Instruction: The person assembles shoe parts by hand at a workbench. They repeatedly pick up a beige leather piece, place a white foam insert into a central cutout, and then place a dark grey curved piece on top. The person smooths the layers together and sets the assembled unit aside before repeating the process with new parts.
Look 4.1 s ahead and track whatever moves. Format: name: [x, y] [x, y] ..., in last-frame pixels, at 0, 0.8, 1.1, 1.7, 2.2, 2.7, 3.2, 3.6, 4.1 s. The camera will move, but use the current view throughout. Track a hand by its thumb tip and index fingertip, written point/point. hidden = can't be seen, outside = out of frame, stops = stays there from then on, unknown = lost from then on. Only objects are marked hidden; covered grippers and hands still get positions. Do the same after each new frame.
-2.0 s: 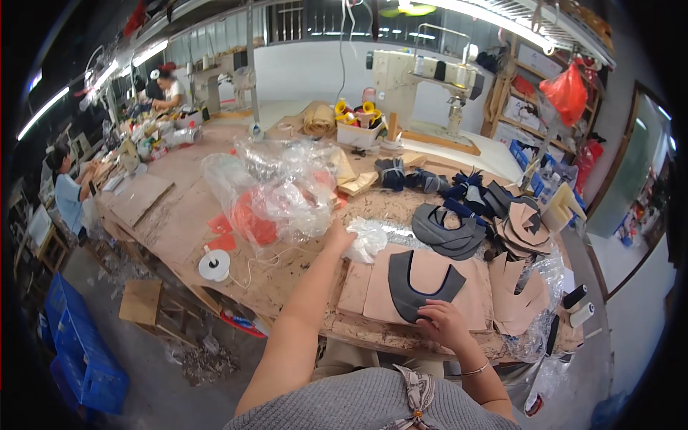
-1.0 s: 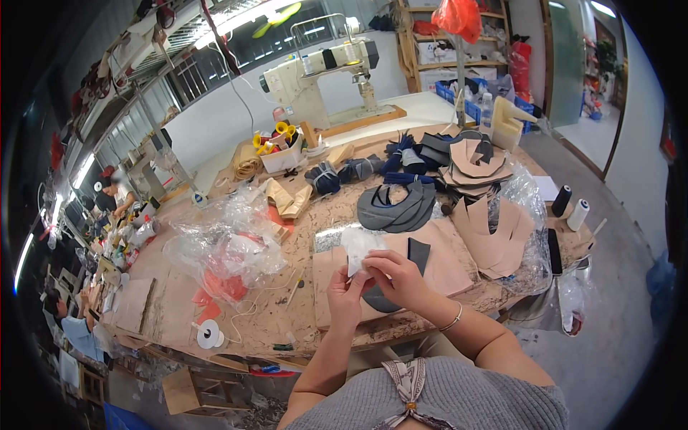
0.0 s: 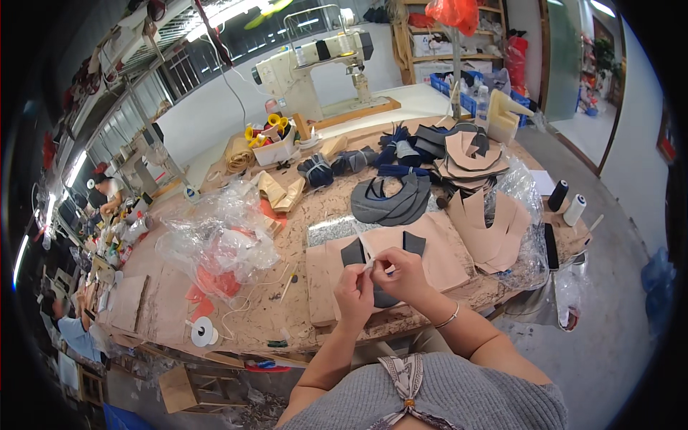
stack of white inserts: [364, 252] [362, 242] [365, 242] [330, 192] [311, 228] stops
thin white half-moon insert: hidden hidden [395, 239] [467, 209] [419, 251] [398, 286] [387, 296] [388, 294] [384, 291]
left hand: [366, 270]/[366, 269] [364, 269]/[363, 268] [357, 265]/[357, 269] [305, 220]/[307, 224] [316, 248]/[295, 233] [382, 284]/[379, 278] [372, 288]/[367, 280] [372, 289]/[365, 281] [357, 286]/[350, 273]
right hand: [375, 264]/[376, 260] [374, 271]/[375, 264] [401, 237]/[407, 237] [477, 203]/[477, 206] [432, 239]/[431, 243] [412, 268]/[410, 261] [399, 286]/[404, 273] stops

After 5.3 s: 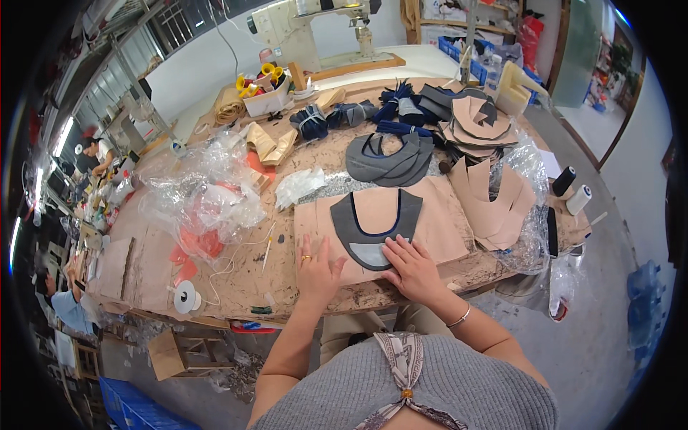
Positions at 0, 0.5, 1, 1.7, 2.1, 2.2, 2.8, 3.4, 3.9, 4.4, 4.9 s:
beige U-shaped leather piece: [496, 219] [496, 219] [496, 219] [492, 198] [388, 262] [385, 264] [363, 247] [363, 254] stops
left hand: [345, 259]/[330, 237] [342, 247]/[344, 230] [379, 273]/[373, 245] [391, 284]/[367, 249] [390, 250]/[400, 232] [384, 248]/[395, 230] [348, 246]/[340, 227] [351, 256]/[332, 227] [336, 233]/[315, 207] [326, 222]/[306, 199] [329, 225]/[311, 194]

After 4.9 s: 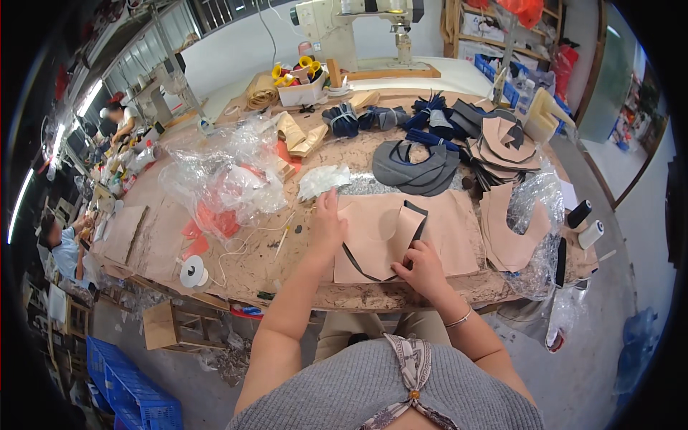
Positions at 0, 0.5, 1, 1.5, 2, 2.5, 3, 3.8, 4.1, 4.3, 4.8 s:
beige U-shaped leather piece: [377, 255] [381, 256] [370, 248] [371, 248] [375, 248] [372, 246] [372, 246] [372, 246] [372, 246] [381, 248] [503, 145]
left hand: [348, 222]/[335, 190] [389, 245]/[357, 208] [418, 284]/[397, 239] [423, 289]/[407, 244] [429, 286]/[412, 240] [419, 298]/[406, 251] [417, 301]/[406, 259] [420, 298]/[408, 259] [353, 266]/[352, 261] [360, 250]/[359, 248] [343, 255]/[341, 248]
right hand: [396, 267]/[408, 267] [397, 268]/[407, 266] [411, 246]/[412, 241] [417, 214]/[423, 217] [421, 212]/[426, 202] [397, 219]/[406, 192] [389, 254]/[392, 206] [357, 199]/[375, 175] [375, 282]/[368, 246] [394, 296]/[386, 260] [456, 171]/[445, 157]

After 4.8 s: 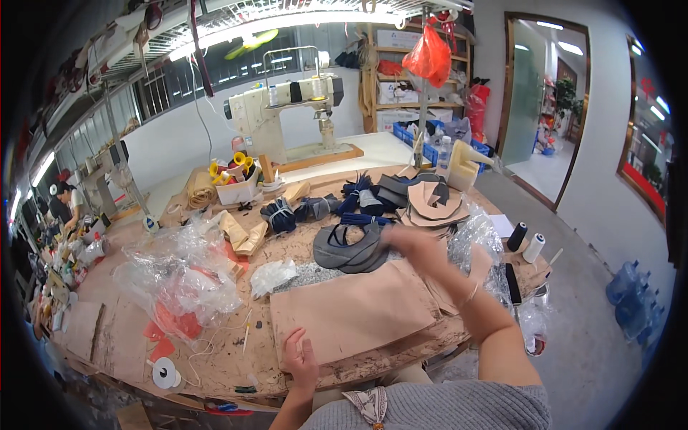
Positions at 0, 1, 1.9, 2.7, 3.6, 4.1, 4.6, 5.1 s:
stack of white inserts: [273, 276] [273, 276] [273, 276] [288, 261] [307, 314] [297, 338] [297, 317] [290, 319]
dark grey U-shaped piece: [349, 253] [340, 206] [354, 333] [352, 324] stops
left hand: [309, 339]/[305, 334] [336, 337]/[335, 335] [333, 331]/[328, 324] [277, 275]/[270, 264] [280, 333]/[277, 326] [239, 354]/[236, 342] [299, 330]/[295, 323] [289, 329]/[284, 322]
right hand: [395, 244]/[383, 234] [358, 204]/[359, 201] [369, 340]/[369, 328] [350, 310]/[353, 299] [317, 320]/[318, 297] [312, 339]/[304, 315] [313, 327]/[313, 319] [315, 319]/[312, 318]

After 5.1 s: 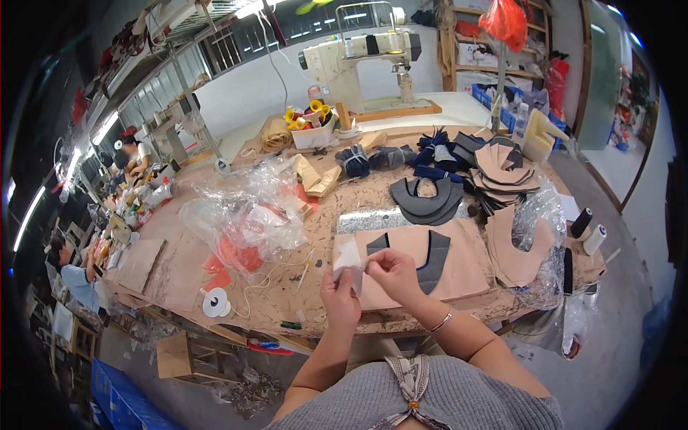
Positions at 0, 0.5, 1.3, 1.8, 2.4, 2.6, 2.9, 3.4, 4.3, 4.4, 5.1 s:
stack of white inserts: [347, 260] [323, 213] [351, 224] stops
thin white half-moon insert: [358, 275] [471, 224] [414, 287] [410, 285] [405, 286] [396, 282] [396, 282] [396, 282] [396, 282] [396, 282] hidden
beige U-shaped leather piece: [518, 263] [518, 263] [518, 263] [518, 263] [518, 263] [518, 263] [518, 263] [510, 258] [413, 278] [413, 277] [398, 280]
left hand: [344, 270]/[341, 262] [312, 225]/[309, 221] [396, 291]/[392, 280] [395, 287]/[386, 270] [395, 289]/[389, 267] [437, 327]/[420, 282] [434, 323]/[420, 280] [419, 319]/[403, 278] [415, 285]/[419, 275] [411, 283]/[415, 273] [382, 277]/[373, 265]
right hand: [371, 263]/[369, 261] [480, 232]/[478, 231] [432, 280]/[439, 276] [429, 283]/[438, 263] [425, 286]/[429, 267] [439, 275]/[445, 257] [420, 297]/[422, 277] [500, 254]/[509, 242] [455, 266]/[456, 266] [458, 278]/[453, 289] [412, 279]/[421, 269]

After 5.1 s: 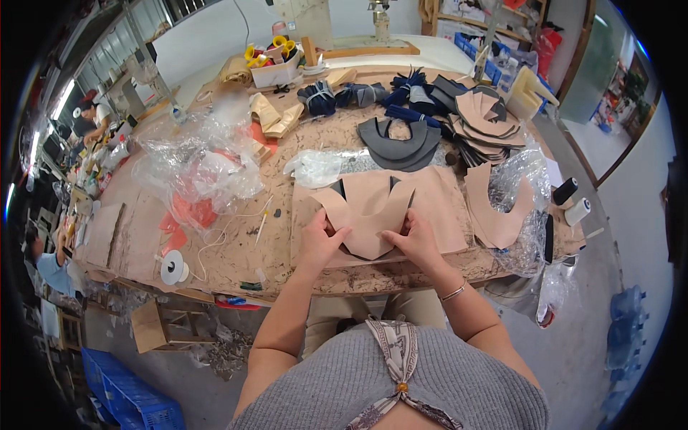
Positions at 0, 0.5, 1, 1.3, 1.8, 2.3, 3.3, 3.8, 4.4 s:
dark grey U-shaped piece: [360, 256] [360, 256] [360, 256] [360, 256] [360, 256] [360, 256] [360, 256] [360, 256] [401, 216]
beige U-shaped leather piece: [367, 232] [367, 233] [371, 226] [371, 228] [370, 228] [373, 222] [356, 222] [360, 225] [374, 233]
left hand: [348, 228]/[338, 214] [349, 230]/[335, 207] [358, 236]/[344, 220] [334, 199]/[324, 179] [333, 201]/[325, 175] [341, 221]/[344, 203] [413, 263]/[393, 220] [415, 264]/[394, 221] [370, 232]/[373, 219]
right hand: [382, 231]/[392, 220] [383, 235]/[396, 223] [370, 254]/[372, 238] [361, 253]/[362, 246] [355, 246]/[350, 233] [354, 248]/[344, 231] [405, 185]/[408, 172] [396, 192]/[400, 188] [409, 194]/[400, 201]

